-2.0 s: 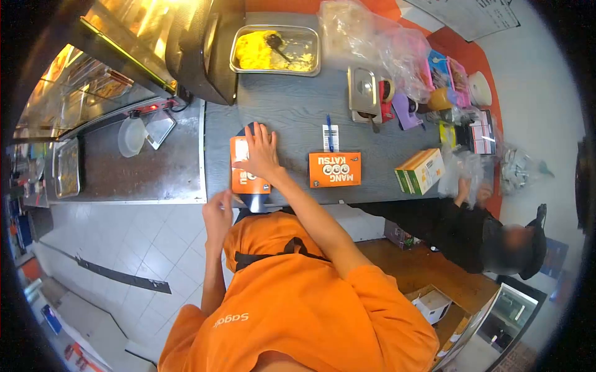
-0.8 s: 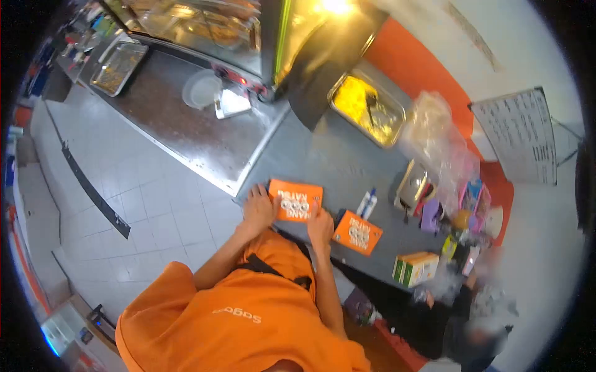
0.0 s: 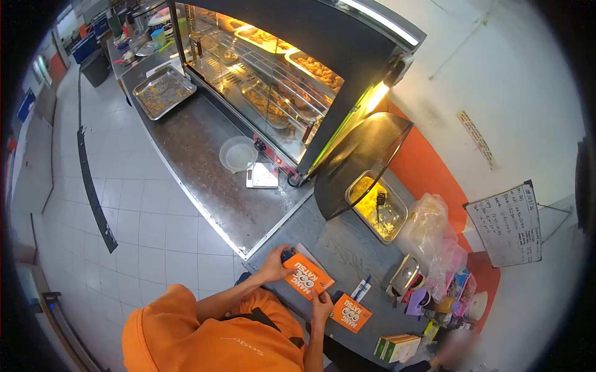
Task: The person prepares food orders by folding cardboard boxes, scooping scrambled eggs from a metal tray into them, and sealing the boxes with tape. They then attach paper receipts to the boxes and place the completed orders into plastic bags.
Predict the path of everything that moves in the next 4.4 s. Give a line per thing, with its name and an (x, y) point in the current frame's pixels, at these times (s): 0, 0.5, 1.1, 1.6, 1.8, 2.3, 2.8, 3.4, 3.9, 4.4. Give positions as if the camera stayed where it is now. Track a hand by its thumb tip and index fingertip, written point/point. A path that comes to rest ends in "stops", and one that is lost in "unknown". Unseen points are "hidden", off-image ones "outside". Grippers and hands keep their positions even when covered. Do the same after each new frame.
orange Mang Katsu food box: (307, 276) (308, 274) (307, 269) (308, 273) (307, 273) (306, 272) (309, 277) (319, 282) (323, 284) (318, 280)
left hand: (296, 271)/(287, 245) (293, 270)/(286, 251) (301, 256)/(286, 258) (305, 272)/(311, 251) (304, 275)/(308, 256) (307, 259)/(305, 254) (305, 258)/(304, 257) (311, 264)/(309, 263) (315, 266)/(317, 263) (311, 269)/(324, 266)
right hand: (315, 289)/(317, 288) (328, 290)/(326, 285) (322, 276)/(319, 282) (314, 271)/(329, 267) (314, 272)/(325, 271) (325, 273)/(327, 271) (326, 275)/(332, 277) (409, 305)/(407, 305) (399, 303)/(397, 301) (382, 311)/(383, 306)

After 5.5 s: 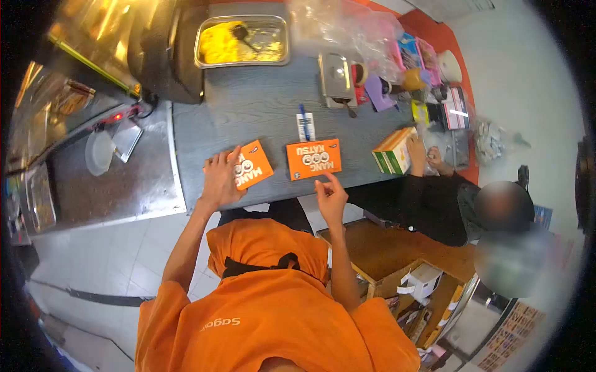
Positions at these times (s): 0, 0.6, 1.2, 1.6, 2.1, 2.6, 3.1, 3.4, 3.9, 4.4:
orange Mang Katsu food box: (245, 166) (320, 169) (314, 171) (306, 154) (321, 163) stops
white label backing sheet: hidden hidden hidden (409, 279) (409, 279) (410, 278) (410, 266) (409, 244) (381, 203) (375, 175)
left hand: (246, 189)/(240, 147) (337, 160)/(330, 134) (338, 137)/(328, 118) (327, 183)/(331, 150) (340, 202)/(342, 178) (356, 248)/(356, 240) (388, 262)/(390, 258) (404, 246)/(403, 242) (371, 202)/(371, 194) (357, 176)/(354, 173)
right hand: (317, 183)/(323, 174) (371, 95)/(368, 96) (366, 107)/(366, 102) (360, 212)/(360, 209) (368, 282)/(367, 280) (405, 278)/(409, 283) (406, 268)/(404, 265) (405, 248)/(400, 242) (374, 207)/(366, 202) (375, 181)/(384, 178)

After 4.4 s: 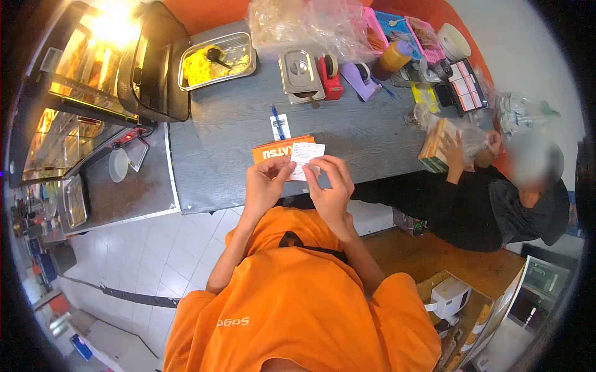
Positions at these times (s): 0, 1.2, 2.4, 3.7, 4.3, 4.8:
white label backing sheet: (305, 161) (302, 169) (288, 163) (279, 174) (253, 162) (256, 156)
small white order sticker: hidden hidden hidden (291, 162) (296, 149) (294, 148)
left hand: (292, 165)/(292, 163) (294, 160)/(296, 161) (273, 160)/(278, 159) (276, 166)/(275, 163) (248, 162)/(248, 157) (253, 159)/(253, 156)
right hand: (306, 168)/(314, 162) (305, 166)/(306, 158) (338, 148)/(328, 142) (302, 162)/(305, 159) (303, 148)/(310, 149) (309, 145)/(322, 130)

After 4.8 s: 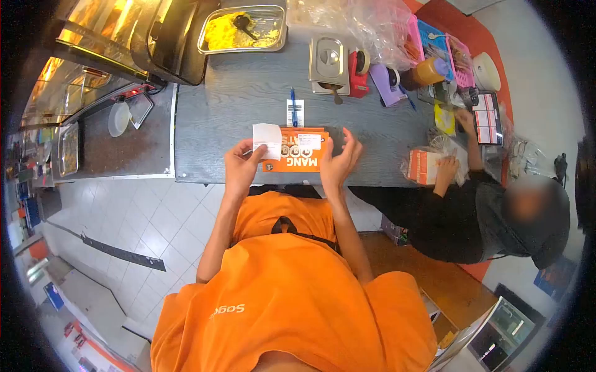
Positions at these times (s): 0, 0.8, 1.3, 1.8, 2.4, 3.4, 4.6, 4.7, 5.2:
orange Mang Katsu food box: (293, 152) (293, 152) (293, 152) (287, 154) (237, 172) (303, 143) stops
white label backing sheet: (267, 141) (281, 154) (237, 140) stops
small white order sticker: (309, 141) (309, 141) (309, 141) (295, 142) (236, 160) (315, 134) stops
small white order sticker: hidden hidden (339, 152) (344, 160) (296, 140) hidden hidden hidden hidden
white paper receipt: (295, 113) (295, 113) (295, 113) (295, 113) (295, 113) (295, 110) (290, 108) (284, 99) (296, 142)
left hand: (263, 145)/(264, 140) (267, 155)/(271, 159) (230, 139)/(215, 131) (280, 171)/(282, 133) (239, 192)/(223, 159) (282, 105)/(285, 99) (293, 106)/(292, 91) (283, 98)/(281, 81) (301, 142)/(303, 117)
right hand: (324, 141)/(340, 129) (280, 169)/(279, 163) (337, 157)/(346, 141) (347, 158)/(361, 141) (300, 138)/(313, 110) (367, 82)/(370, 84) (359, 103)/(355, 103) (362, 107)/(358, 108) (359, 94)/(357, 95)

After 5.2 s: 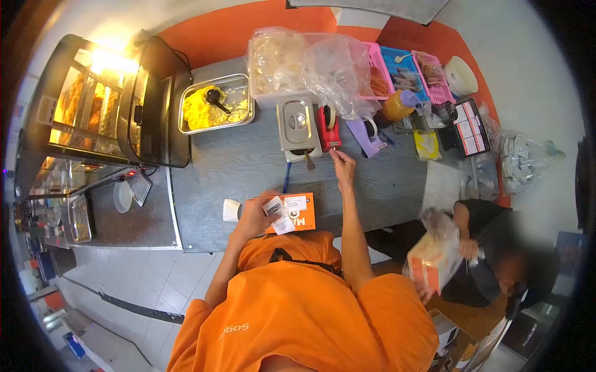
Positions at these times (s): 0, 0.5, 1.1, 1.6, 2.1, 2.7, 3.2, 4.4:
white paper receipt: (278, 215) (280, 216) (277, 219) (266, 220) (272, 218) stops
left hand: (281, 216)/(279, 194) (284, 224)/(276, 209) (283, 227)/(278, 204) (270, 223)/(262, 202) (275, 221)/(274, 197) (285, 216)/(284, 197) (283, 233)/(274, 196) (276, 226)/(268, 206)
right hand: (332, 150)/(331, 150) (337, 153)/(342, 156) (286, 217)/(293, 217) (285, 208)/(286, 205) (294, 209)/(295, 203) (301, 206)/(303, 205) (295, 218)/(303, 214) (346, 137)/(347, 139)

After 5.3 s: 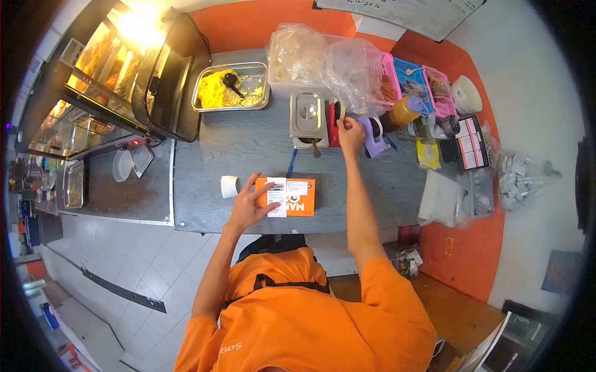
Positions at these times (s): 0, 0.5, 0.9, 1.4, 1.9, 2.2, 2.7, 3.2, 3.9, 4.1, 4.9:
right hand: (338, 120)/(345, 120) (342, 112)/(348, 123) (338, 126)/(341, 126) (343, 126)/(344, 126) (338, 128)/(342, 127) (340, 129)/(343, 128) (340, 158)/(342, 155) (343, 142)/(344, 146) (342, 147)/(339, 149) (341, 151)/(341, 152) (343, 147)/(344, 151)

